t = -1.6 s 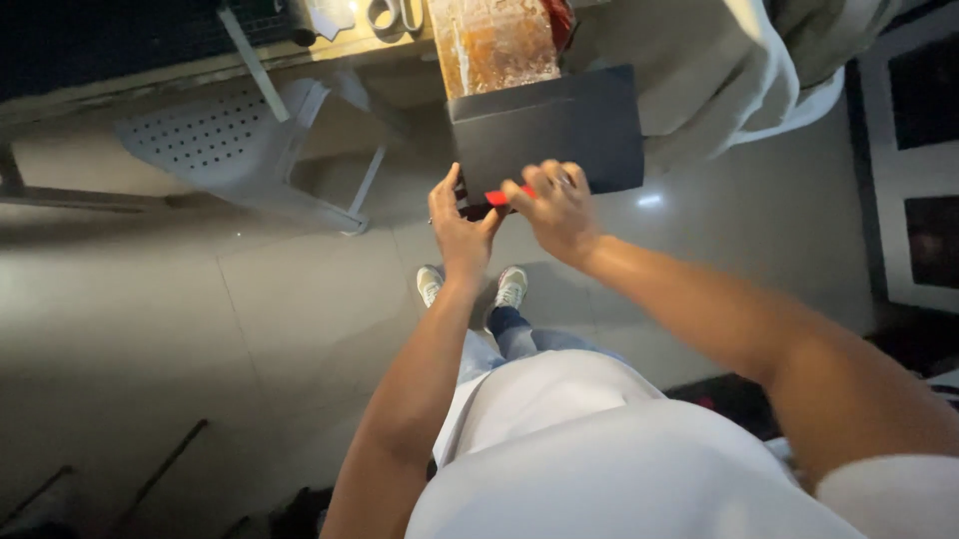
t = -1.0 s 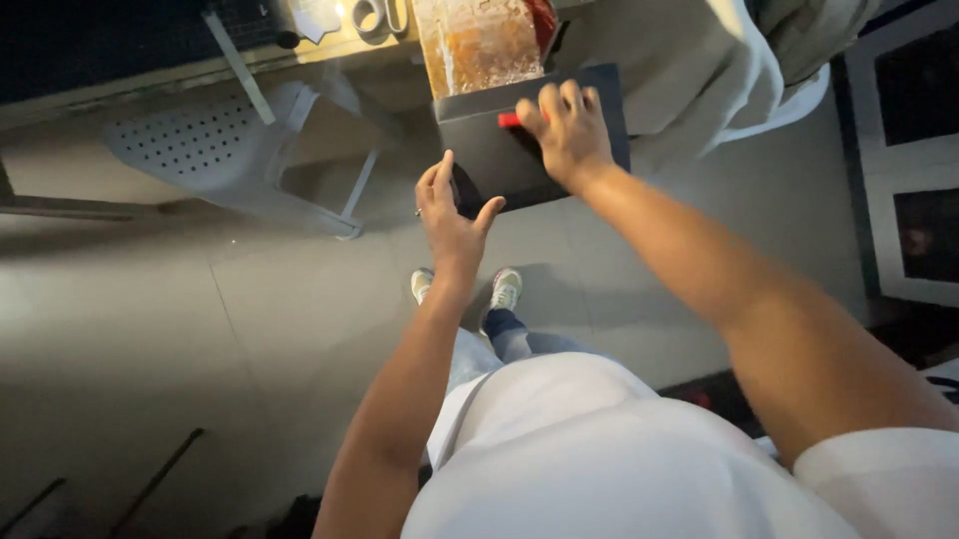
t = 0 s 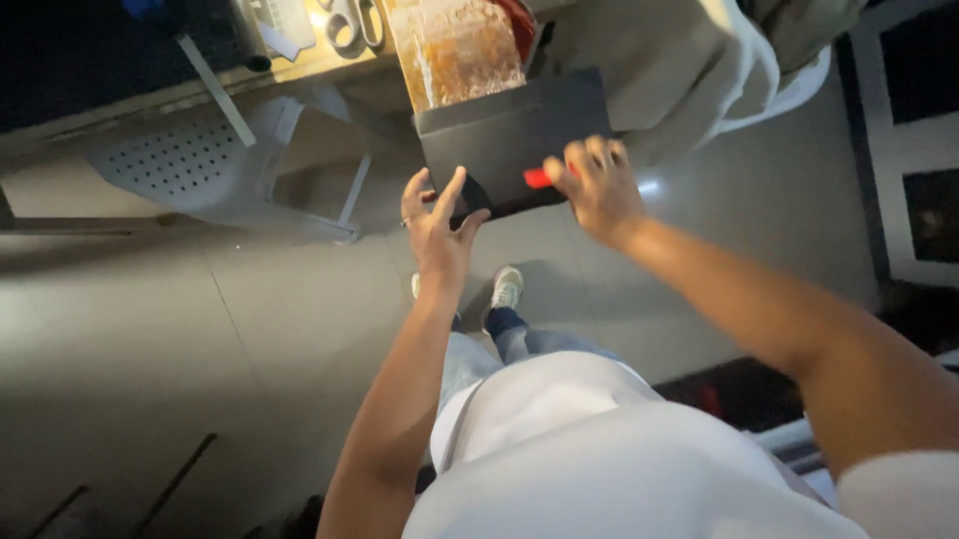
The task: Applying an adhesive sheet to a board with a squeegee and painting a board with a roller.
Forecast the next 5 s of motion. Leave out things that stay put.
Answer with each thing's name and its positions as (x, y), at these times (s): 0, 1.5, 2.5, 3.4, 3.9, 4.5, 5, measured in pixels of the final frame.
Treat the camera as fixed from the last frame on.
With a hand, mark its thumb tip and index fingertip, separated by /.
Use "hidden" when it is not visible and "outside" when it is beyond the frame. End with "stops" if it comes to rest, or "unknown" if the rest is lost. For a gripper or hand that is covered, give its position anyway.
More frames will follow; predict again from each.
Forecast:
black covered box: (512, 147) (497, 155) (493, 152) (486, 154) (485, 158) (485, 150) (500, 150)
red squeegee: (545, 177) (558, 191) (525, 160) (459, 113) (414, 104) (477, 123) (429, 135)
left hand: (484, 212)/(460, 170) (498, 123)/(523, 75) (481, 208)/(481, 163) (477, 213)/(385, 152) (480, 216)/(377, 158) (435, 207)/(399, 160) (411, 206)/(420, 167)
right hand: (566, 177)/(555, 171) (585, 190)/(561, 188) (548, 157)/(534, 153) (481, 108)/(462, 110) (457, 125)/(405, 104) (482, 142)/(498, 94) (436, 154)/(440, 110)

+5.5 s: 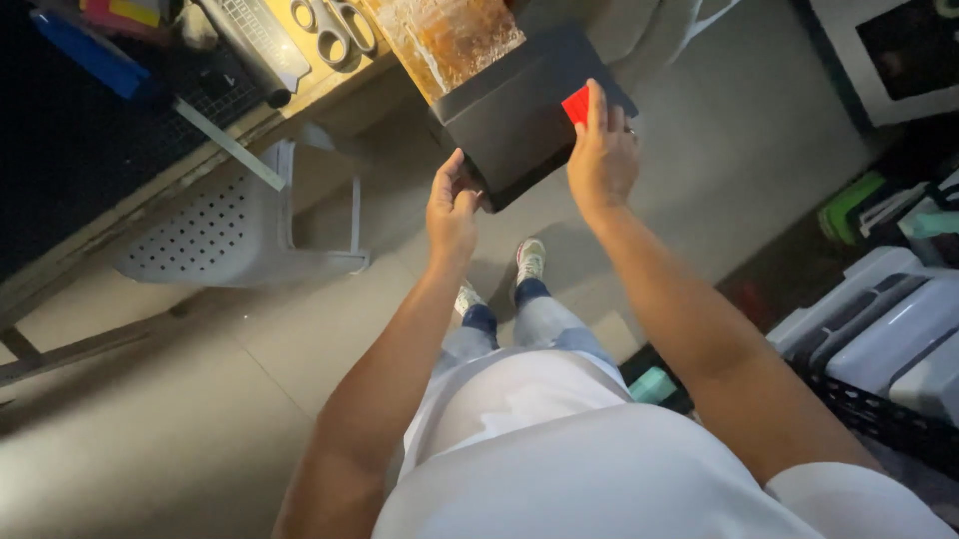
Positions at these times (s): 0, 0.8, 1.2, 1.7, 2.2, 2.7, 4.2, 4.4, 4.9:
red squeegee: (580, 106) (638, 106) (596, 122) (538, 146) (499, 171) (597, 110) (585, 114) (504, 156) (589, 133)
left hand: (468, 199)/(459, 155) (518, 175)/(442, 142) (529, 178)/(440, 139) (533, 183)/(431, 155) (514, 193)/(428, 158) (519, 186)/(429, 155) (518, 186)/(429, 150) (510, 191)/(429, 152) (522, 126)/(552, 100)
right hand: (579, 128)/(595, 82) (637, 125)/(657, 84) (600, 138)/(610, 96) (543, 160)/(551, 120) (520, 180)/(502, 153) (611, 129)/(605, 91) (586, 127)/(610, 91) (520, 177)/(512, 135) (590, 139)/(584, 109)

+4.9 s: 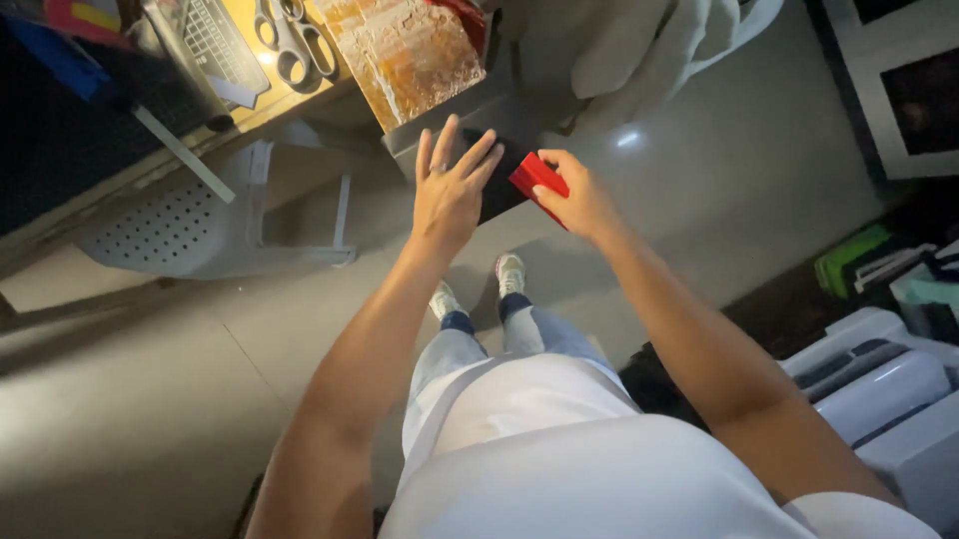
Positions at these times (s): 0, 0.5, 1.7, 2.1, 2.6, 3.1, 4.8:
black covered box: (465, 157) (470, 158) (463, 171) (490, 186) (406, 335) (205, 374) outside
red squeegee: (539, 183) (530, 169) (442, 54) stops
left hand: (467, 170)/(500, 148) (480, 129)/(472, 81) (438, 247)/(400, 224) (444, 218)/(410, 207) (337, 359)/(346, 333) (99, 460)/(144, 405) outside
right hand: (540, 189)/(540, 156) (564, 169)/(528, 167) (515, 85)/(518, 85) (534, 136)/(525, 140) (465, 310)/(448, 267) (159, 418)/(155, 351) outside

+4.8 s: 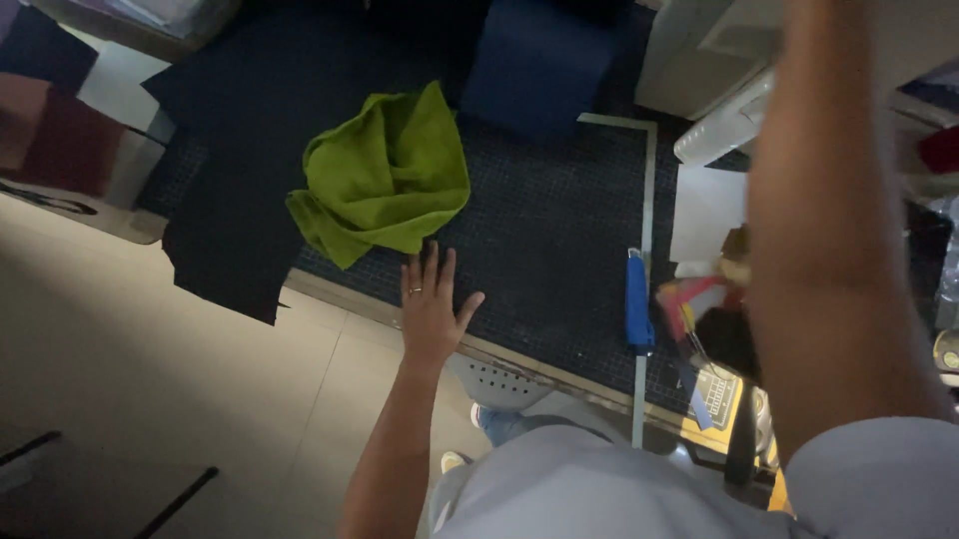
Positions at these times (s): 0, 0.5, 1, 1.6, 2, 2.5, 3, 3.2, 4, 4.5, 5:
red squeegee: (863, 523) (863, 523) (863, 523) (863, 523) (863, 523) (842, 496) stops
yellow-handled paint roller: (863, 423) (863, 423) (863, 423) (863, 423) (863, 423) (863, 423) (911, 378) (912, 324) (907, 376) (900, 346) (881, 355)
left hand: (486, 292)/(452, 250) (486, 292)/(450, 250) (530, 349)/(502, 279) outside outside outside outside/(774, 534) outside/(769, 526) stops

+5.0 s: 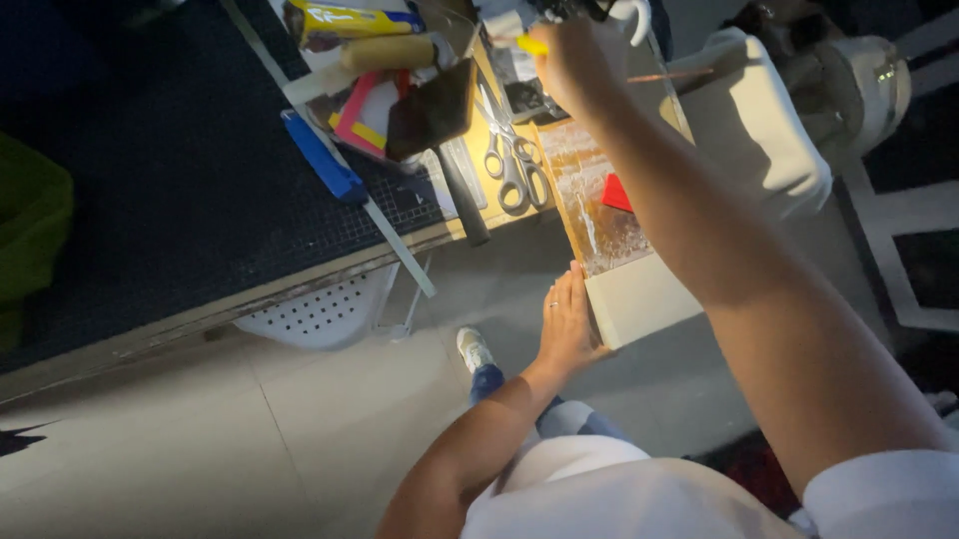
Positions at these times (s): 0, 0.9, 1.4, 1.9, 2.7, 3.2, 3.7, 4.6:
yellow-handled paint roller: (532, 46) (741, 351) (736, 337) (730, 312) (712, 319) (698, 364) (689, 383) (661, 339)
right hand: (547, 59)/(535, 39) (761, 379)/(751, 350) (752, 366)/(743, 341) (747, 343)/(741, 315) (728, 352)/(723, 323) (714, 388)/(703, 359) (706, 411)/(693, 381) (679, 374)/(668, 344)

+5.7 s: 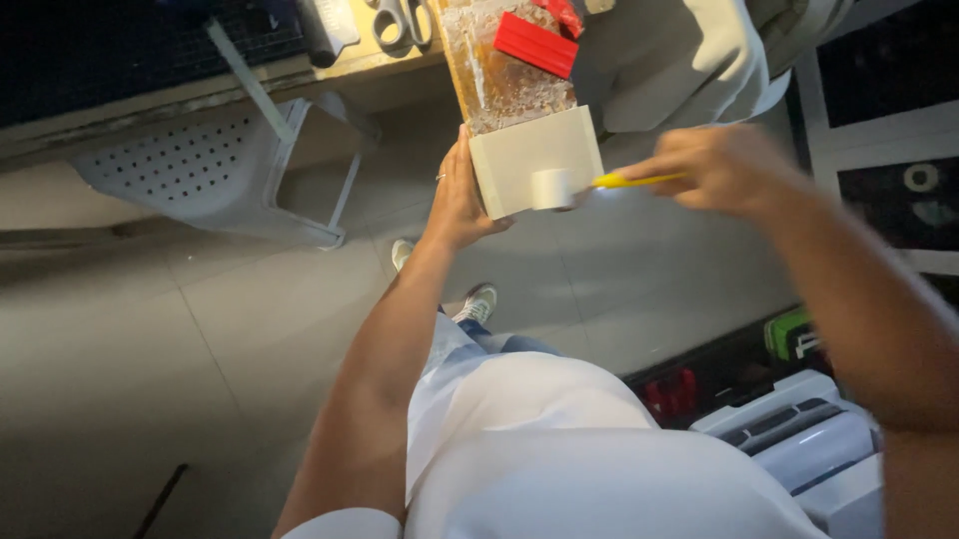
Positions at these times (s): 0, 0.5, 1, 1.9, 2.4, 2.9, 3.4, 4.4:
yellow-handled paint roller: (611, 181) (581, 150) (604, 104) outside outside stops
right hand: (667, 185)/(623, 170) (641, 149)/(595, 135) (657, 105)/(606, 88) outside outside outside outside outside

